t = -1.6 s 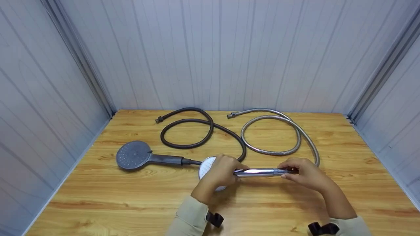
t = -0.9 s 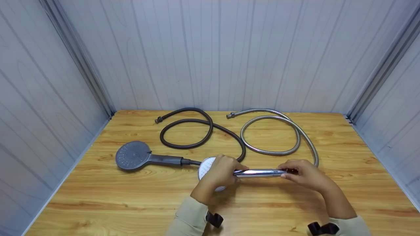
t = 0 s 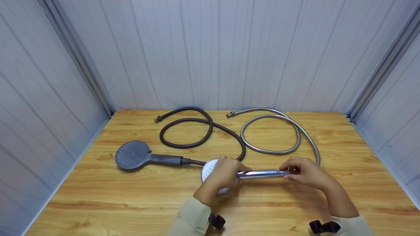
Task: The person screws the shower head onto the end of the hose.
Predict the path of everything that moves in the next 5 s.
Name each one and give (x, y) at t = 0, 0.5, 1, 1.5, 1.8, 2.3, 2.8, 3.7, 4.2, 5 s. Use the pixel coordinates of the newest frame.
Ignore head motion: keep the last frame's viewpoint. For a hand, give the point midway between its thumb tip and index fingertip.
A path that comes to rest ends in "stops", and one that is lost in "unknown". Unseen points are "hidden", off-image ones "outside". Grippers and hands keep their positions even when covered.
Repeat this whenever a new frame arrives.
chrome shower head with white face: (240, 175) (244, 176) (249, 178) (255, 177) (259, 176) (264, 173) (268, 171) (270, 167) (269, 165) (268, 164)
left hand: (244, 173) (248, 175) (253, 178) (260, 177) (264, 176) (268, 173) (271, 171) (272, 165) stops
right hand: (279, 173) (283, 173) (288, 175) (295, 175) (299, 175) (304, 175) (307, 173) (306, 169) (303, 168) (300, 163)

